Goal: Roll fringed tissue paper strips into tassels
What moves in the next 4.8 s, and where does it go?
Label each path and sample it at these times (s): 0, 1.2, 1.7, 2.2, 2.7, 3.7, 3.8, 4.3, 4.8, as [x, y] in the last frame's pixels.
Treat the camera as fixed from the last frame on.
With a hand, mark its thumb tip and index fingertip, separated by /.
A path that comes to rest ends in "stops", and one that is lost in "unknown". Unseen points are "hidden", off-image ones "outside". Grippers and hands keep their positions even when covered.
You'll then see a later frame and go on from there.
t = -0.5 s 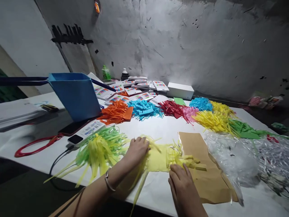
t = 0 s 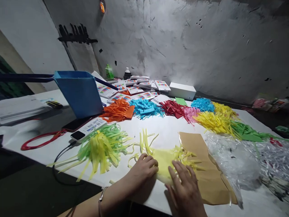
yellow fringed tissue paper strip: [163, 164] [166, 187] [167, 184] [159, 178] [164, 189] [164, 205] [164, 204] [164, 203] [165, 206]
left hand: [157, 172]/[157, 174] [155, 186]/[157, 193] [159, 173]/[156, 180] [144, 164]/[149, 161] [159, 188]/[161, 196] [160, 203]/[158, 205] [158, 199]/[158, 205] [158, 196]/[159, 204] [155, 201]/[158, 208]
right hand: [169, 180]/[167, 169] [177, 199]/[173, 199] [180, 185]/[178, 183] [174, 194]/[168, 188] [173, 201]/[166, 195] [170, 209]/[169, 207] [173, 209]/[170, 209] [177, 209]/[168, 202] [177, 208]/[171, 209]

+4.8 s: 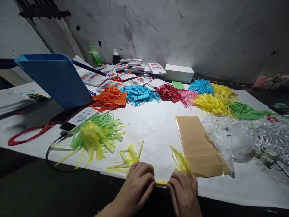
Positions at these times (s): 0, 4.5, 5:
yellow fringed tissue paper strip: [161, 183] [191, 215] [185, 211]
left hand: [151, 180]/[154, 186] [185, 187]/[182, 187] [180, 185]/[178, 195]

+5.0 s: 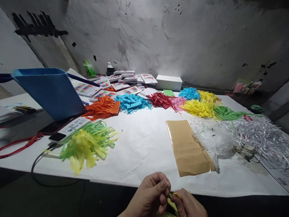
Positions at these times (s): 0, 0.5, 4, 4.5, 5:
yellow fringed tissue paper strip: [171, 204] [168, 202] hidden hidden [98, 130]
stack of pink fringed tissue paper: [178, 104] [178, 104] [183, 98] [182, 102] [179, 130]
left hand: [166, 180]/[165, 192] [166, 180]/[165, 190] [188, 108]/[187, 106] [181, 101]/[179, 99] [176, 116]/[169, 120]

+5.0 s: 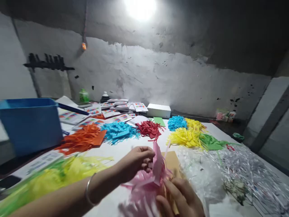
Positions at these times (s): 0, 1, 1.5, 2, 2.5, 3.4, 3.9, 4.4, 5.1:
stack of pink fringed tissue paper: [151, 175] outside outside outside outside [138, 145] [165, 134] [163, 137] [163, 137]
pink fringed tissue paper strip: hidden hidden hidden hidden hidden hidden hidden [183, 203] outside
left hand: [157, 153]/[152, 157] outside/[142, 211] outside outside outside [142, 119]/[140, 121] [168, 131]/[168, 130] [174, 196]/[180, 201] outside

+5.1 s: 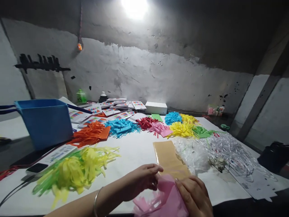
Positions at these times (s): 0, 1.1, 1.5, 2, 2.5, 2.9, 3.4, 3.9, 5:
pink fringed tissue paper strip: [166, 197] [163, 198] [190, 177] [149, 191] [150, 192] [150, 193] [150, 192] [152, 189] [149, 192]
right hand: [185, 199]/[175, 183] [180, 199]/[173, 182] [209, 177]/[198, 166] [159, 202]/[150, 191] [162, 213]/[156, 209] [160, 212]/[157, 212] [161, 202]/[155, 200] [162, 180]/[162, 188] [159, 185]/[158, 195]

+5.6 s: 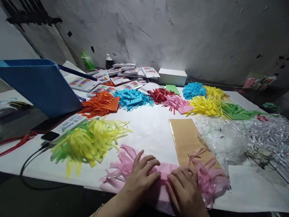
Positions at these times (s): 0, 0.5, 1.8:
left hand: [156, 173]/[161, 176] [154, 175]/[155, 181] [157, 179]/[158, 186]
right hand: [169, 180]/[166, 180] [179, 182]/[175, 184] [177, 187]/[175, 192]

